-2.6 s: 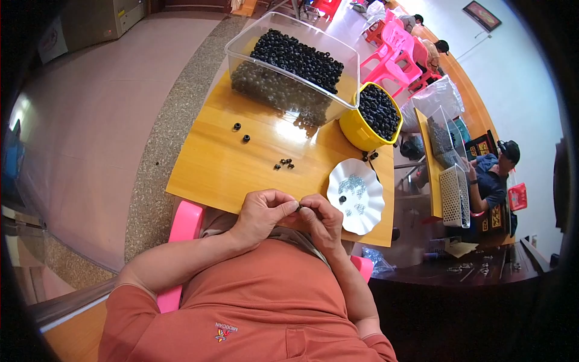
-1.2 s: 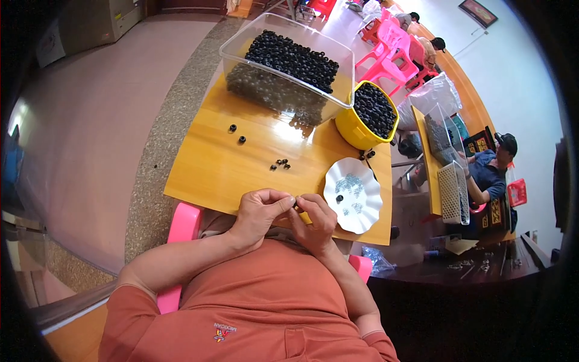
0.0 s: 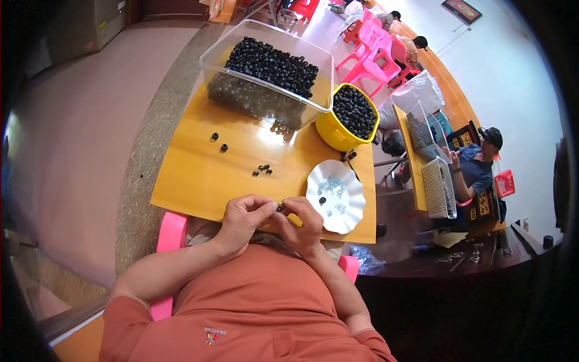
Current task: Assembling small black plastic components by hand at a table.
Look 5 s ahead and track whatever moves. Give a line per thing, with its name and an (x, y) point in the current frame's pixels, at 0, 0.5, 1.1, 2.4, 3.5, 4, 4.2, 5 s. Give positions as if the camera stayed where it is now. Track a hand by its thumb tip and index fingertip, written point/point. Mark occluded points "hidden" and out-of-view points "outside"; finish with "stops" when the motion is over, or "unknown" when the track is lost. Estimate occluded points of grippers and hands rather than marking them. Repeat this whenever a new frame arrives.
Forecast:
small black plastic ring: (280, 207) (292, 206) (292, 207) (373, 101) hidden hidden hidden hidden
small black plastic ring: (224, 147) (224, 147) (224, 147) (224, 147) (224, 147) (224, 147) (224, 147) (243, 152)
right hand: (277, 213)/(286, 203) (289, 210)/(298, 201) (289, 211)/(298, 204) (371, 104)/(375, 97) (296, 165)/(295, 156) (274, 174)/(275, 163) (276, 172)/(277, 163) (246, 158)/(250, 151)

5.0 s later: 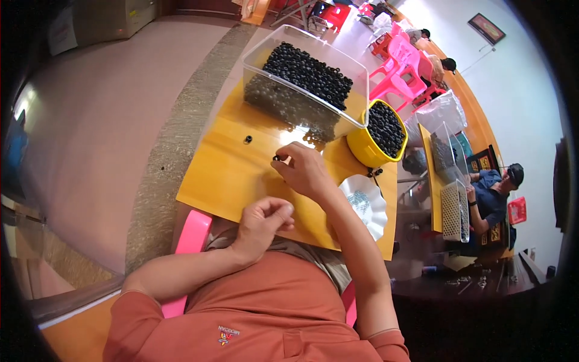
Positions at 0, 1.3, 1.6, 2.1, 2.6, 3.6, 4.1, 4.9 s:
small black plastic ring: (276, 158) (297, 215) (298, 217) (298, 221) (301, 225) stops
left hand: (292, 210)/(293, 210) (289, 215)/(291, 214) (293, 218)/(293, 215) (294, 220)/(295, 218) (297, 223)/(298, 221) unknown
right hand: (278, 165)/(282, 158) (296, 223)/(301, 212) (297, 225)/(302, 212) (306, 232)/(315, 225) (356, 230)/(357, 225) (354, 228)/(357, 223) (360, 230)/(362, 224) (356, 226)/(356, 224)

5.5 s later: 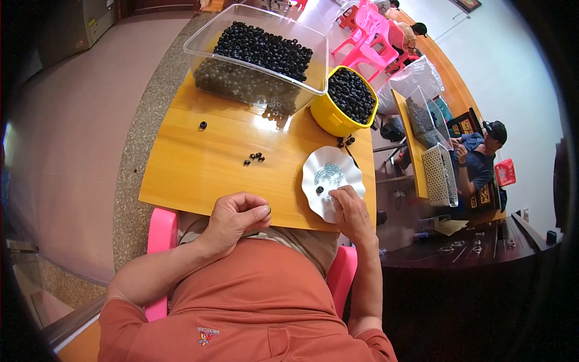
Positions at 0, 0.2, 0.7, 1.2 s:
small black plastic ring: (269, 210) (268, 210) (279, 218) hidden
left hand: (264, 208)/(266, 207) (264, 209)/(265, 207) (272, 218)/(274, 215) (272, 220)/(276, 217)
right hand: (338, 200)/(334, 193) (337, 198)/(336, 194) (284, 220)/(284, 217) (282, 218)/(282, 216)

